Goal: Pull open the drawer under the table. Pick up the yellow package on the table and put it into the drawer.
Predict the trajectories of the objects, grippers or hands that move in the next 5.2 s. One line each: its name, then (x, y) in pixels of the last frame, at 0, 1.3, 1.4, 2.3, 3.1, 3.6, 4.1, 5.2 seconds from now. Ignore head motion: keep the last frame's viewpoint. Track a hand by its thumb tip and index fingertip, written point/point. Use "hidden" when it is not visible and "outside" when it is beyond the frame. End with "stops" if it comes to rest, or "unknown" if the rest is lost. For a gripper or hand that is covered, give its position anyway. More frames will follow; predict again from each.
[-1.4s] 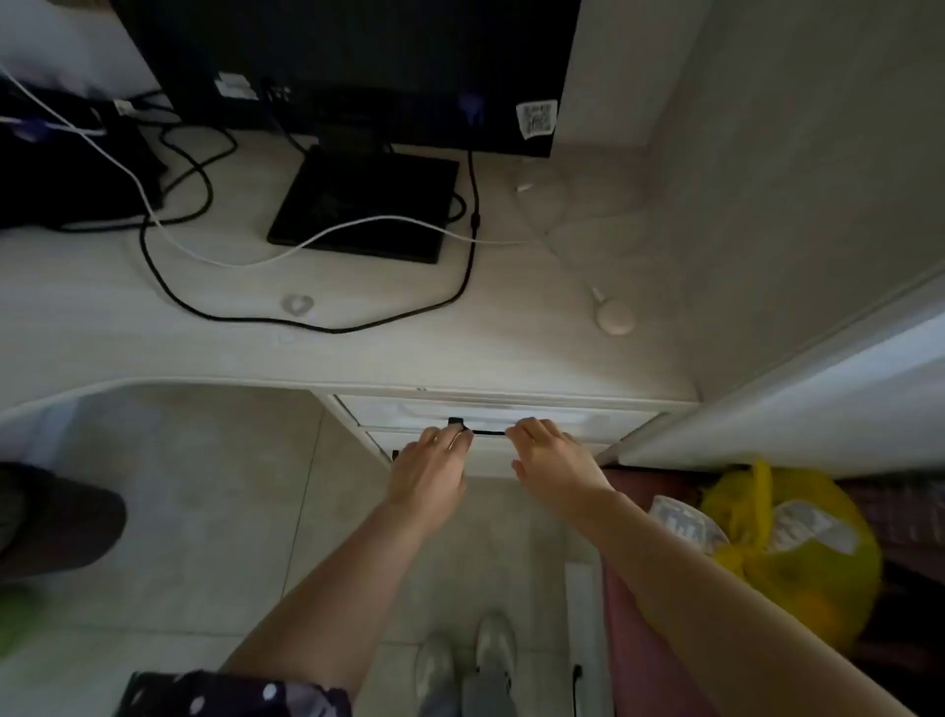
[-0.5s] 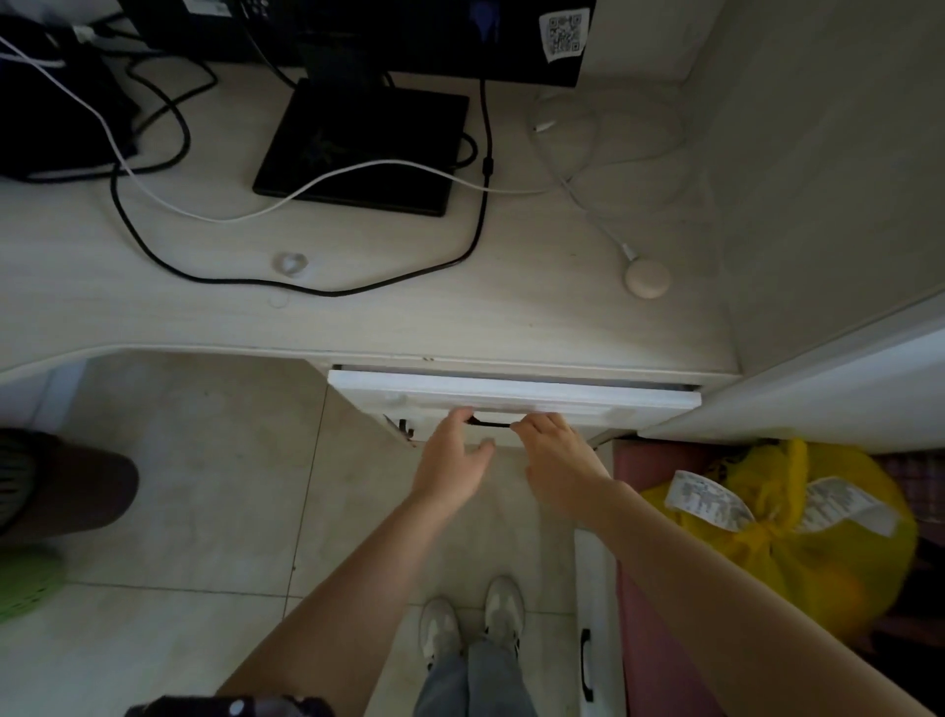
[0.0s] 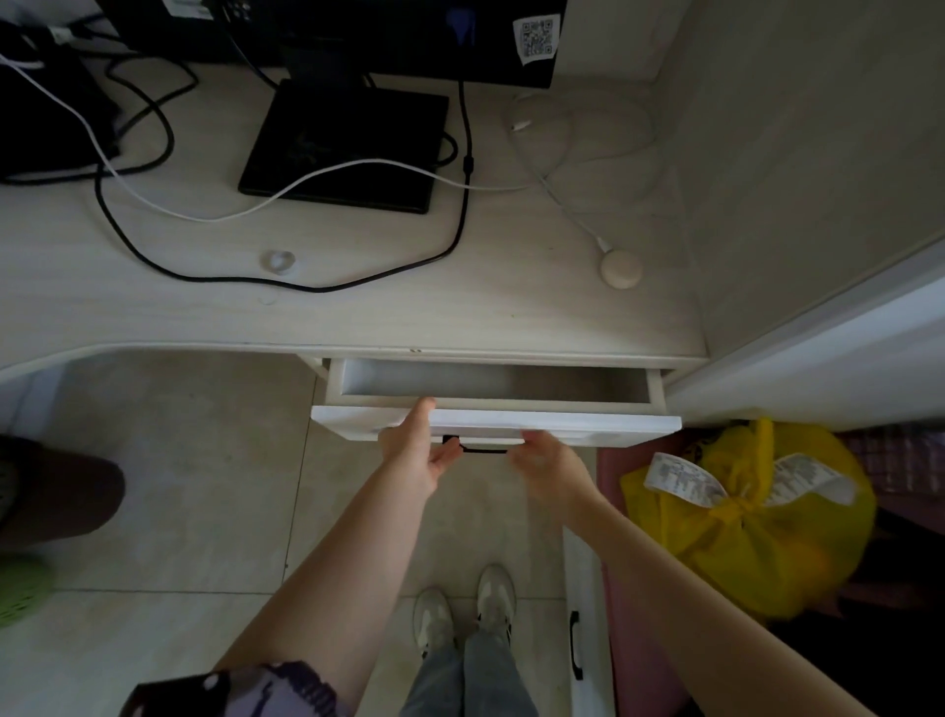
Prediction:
white wooden drawer: (496, 402) (490, 457) (489, 459) (500, 417) (500, 417) hidden hidden hidden
left hand: (439, 399)/(430, 415) (429, 578)/(418, 583) (430, 581)/(414, 587) (222, 621)/(225, 603) outside outside outside outside
right hand: (508, 455)/(510, 448) (587, 597)/(589, 588) (586, 602)/(590, 599) (423, 520)/(418, 525) outside outside outside outside

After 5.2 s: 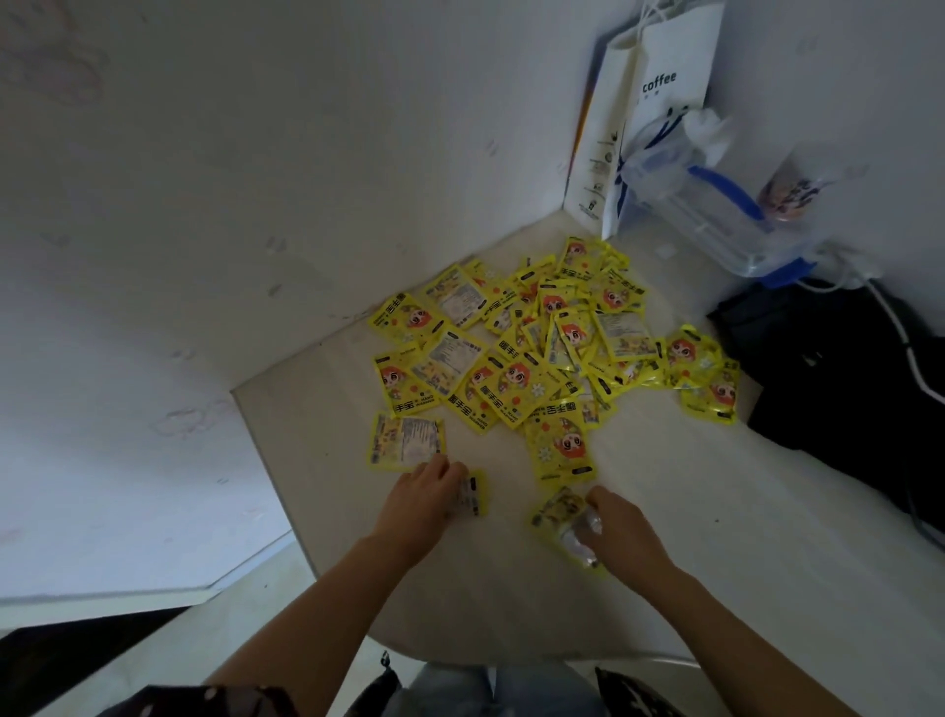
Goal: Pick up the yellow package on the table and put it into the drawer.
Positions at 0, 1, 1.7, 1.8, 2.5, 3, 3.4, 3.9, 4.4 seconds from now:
bunch of yellow snack packets: (455, 491) (432, 447) (416, 451) (411, 434) (391, 384) (400, 386) (385, 399) (408, 469) (447, 542)
bunch of yellow snack packets: (571, 528) (562, 446) (572, 444) (569, 432) (537, 386) (503, 398) (504, 392) (535, 407) (572, 527)
left hand: (445, 508)/(460, 471) (423, 437)/(431, 407) (419, 454)/(410, 427) (417, 441)/(401, 412) (400, 370)/(383, 371) (416, 372)/(387, 370) (396, 393)/(373, 389) (417, 460)/(394, 453) (456, 546)/(435, 525)
right hand: (579, 528)/(590, 521) (547, 450)/(597, 435) (561, 455)/(580, 443) (555, 442)/(572, 424) (523, 388)/(549, 384) (508, 409)/(506, 378) (518, 398)/(512, 369) (522, 410)/(538, 385) (561, 529)/(581, 514)

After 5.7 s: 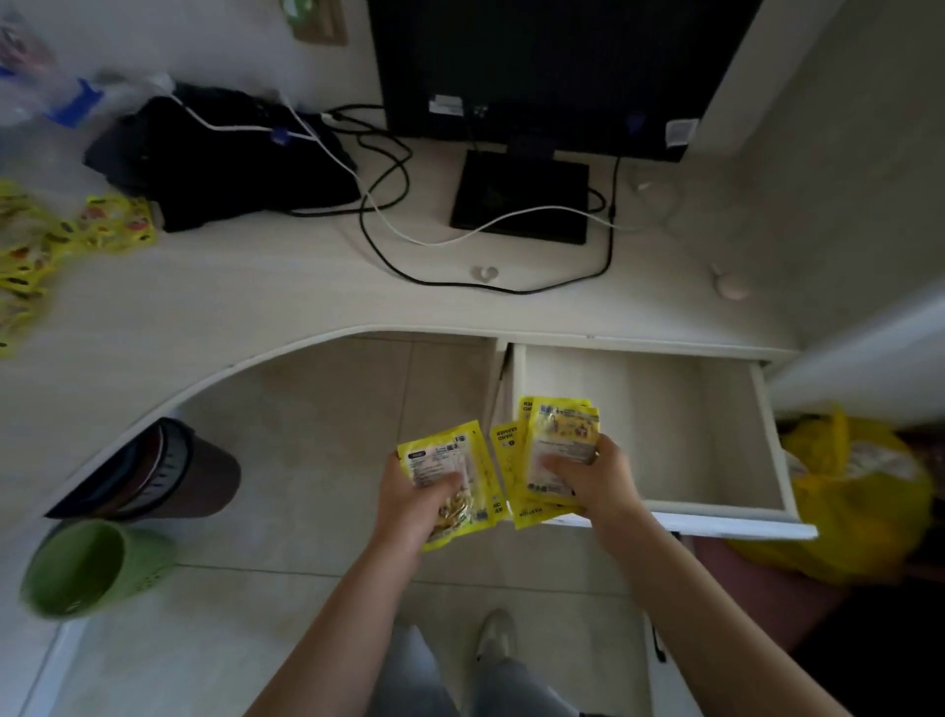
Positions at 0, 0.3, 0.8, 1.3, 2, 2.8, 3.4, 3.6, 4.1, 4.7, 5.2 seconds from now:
bunch of yellow snack packets: (450, 479) (527, 458) (575, 434) (565, 453) (577, 450) (547, 441) hidden hidden hidden hidden hidden
bunch of yellow snack packets: (552, 455) (613, 446) (642, 435) (611, 452) (609, 452) (609, 452) hidden hidden hidden hidden hidden
bunch of yellow snack packets: (22, 233) (22, 233) (22, 233) (22, 233) (22, 233) (22, 233) (22, 233) (22, 233) (22, 233) (20, 233) (53, 245)
left hand: (462, 480)/(436, 459) (533, 463)/(512, 441) (585, 436)/(560, 420) (573, 455)/(555, 440) (570, 445)/(559, 427) (380, 477)/(378, 456) (111, 528)/(107, 511) (51, 497)/(49, 482) outside outside outside
right hand: (543, 465)/(560, 447) (602, 451)/(617, 437) (634, 444)/(645, 433) (610, 465)/(615, 453) (645, 447)/(642, 433) (457, 446)/(447, 433) (217, 451)/(217, 433) (158, 422)/(157, 409) (37, 317)/(39, 312) outside/(16, 227) (3, 228)/(51, 215)

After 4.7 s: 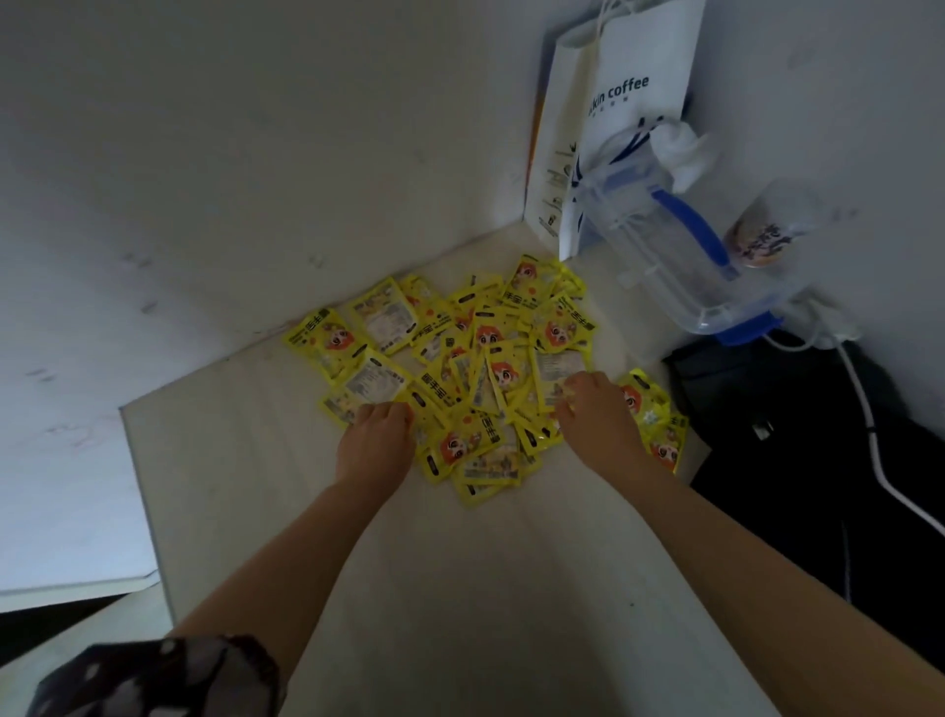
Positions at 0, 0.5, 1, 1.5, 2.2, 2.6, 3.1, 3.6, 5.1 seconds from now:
bunch of yellow snack packets: (413, 414) (408, 439) (400, 469) (372, 496) (366, 393) (374, 391) (375, 411) (359, 432) (334, 354)
bunch of yellow snack packets: (561, 377) (561, 379) (566, 401) (547, 416) (456, 454) (486, 481) (475, 482) (469, 489) (444, 469)
left hand: (404, 429)/(403, 413) (415, 463)/(399, 436) (410, 479)/(400, 450) (385, 490)/(358, 453) (375, 391)/(342, 347) (382, 396)/(356, 368) (382, 414)/(358, 383) (370, 431)/(339, 407) (345, 341)/(313, 339)
right hand: (562, 400)/(572, 392) (557, 368)/(594, 371) (561, 406)/(600, 394) (547, 420)/(572, 402) (449, 444)/(465, 435) (489, 478)/(503, 442) (482, 491)/(504, 443) (480, 504)/(494, 469) (452, 438)/(432, 426)

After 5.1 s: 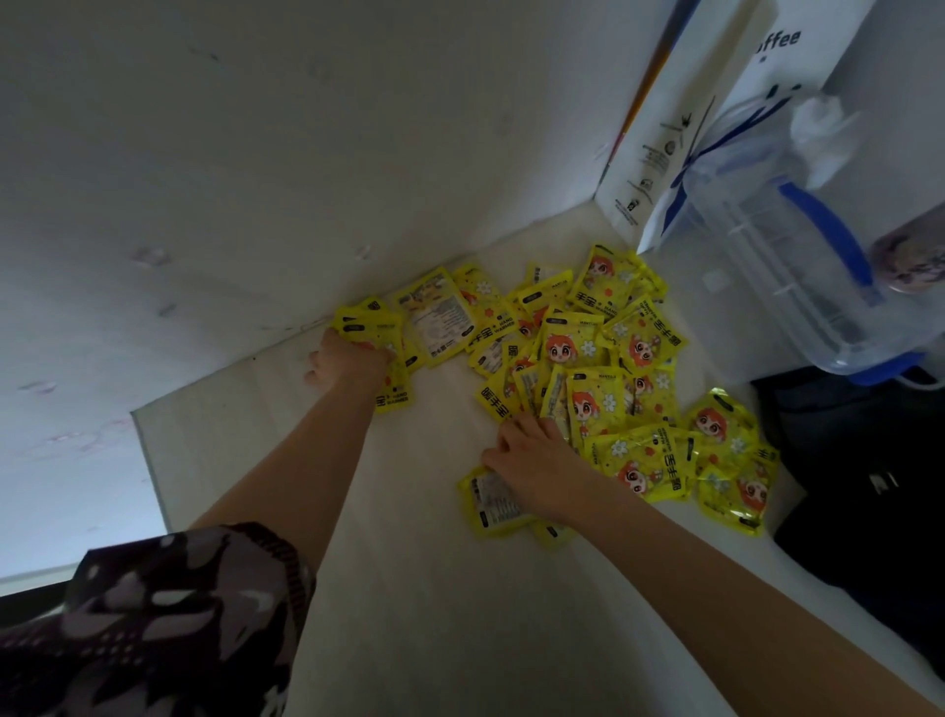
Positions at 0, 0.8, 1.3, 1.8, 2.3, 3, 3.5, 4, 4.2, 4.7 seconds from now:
bunch of yellow snack packets: (375, 355) (382, 371) (401, 506) (454, 668) outside outside outside outside outside outside
bunch of yellow snack packets: (505, 498) (502, 468) (546, 492) (584, 627) outside outside outside outside outside outside
left hand: (391, 343)/(353, 337) (401, 364)/(379, 356) (421, 497)/(403, 479) (476, 660)/(448, 636) outside outside outside outside outside outside
right hand: (519, 469)/(494, 451) (509, 454)/(501, 430) (544, 495)/(561, 458) (590, 639)/(601, 607) outside outside outside outside outside outside

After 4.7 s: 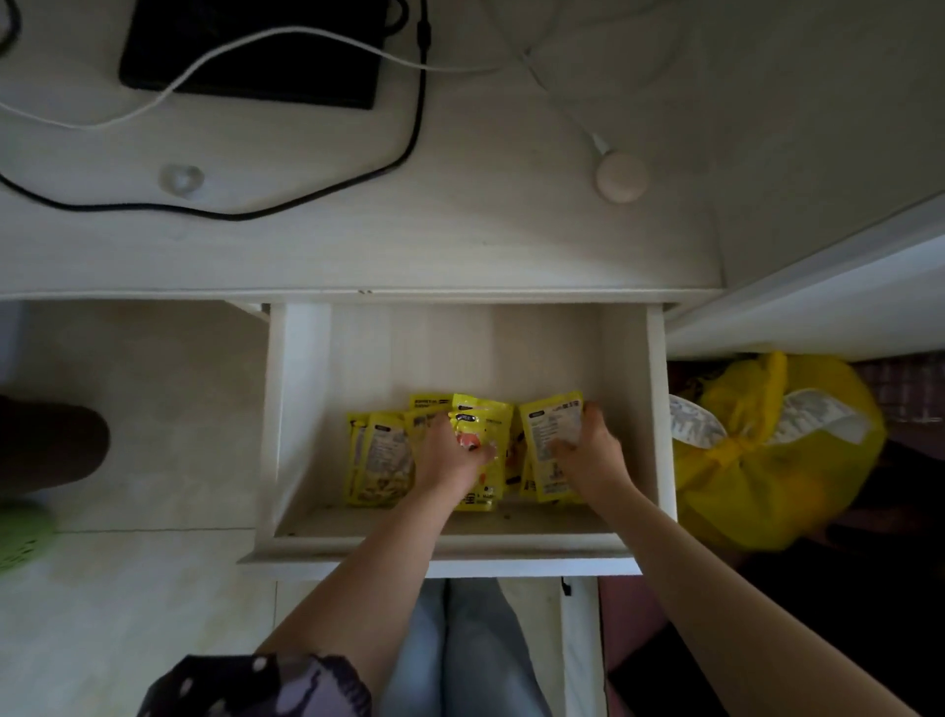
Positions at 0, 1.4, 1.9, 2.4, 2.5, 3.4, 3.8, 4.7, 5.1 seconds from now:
bunch of yellow snack packets: (552, 446) (541, 423) (541, 423) hidden hidden hidden hidden hidden hidden
left hand: (498, 443)/(460, 425) (185, 547)/(189, 514) outside outside outside outside outside outside outside
right hand: (558, 441)/(571, 420) (310, 479)/(305, 436) outside outside outside outside outside outside outside

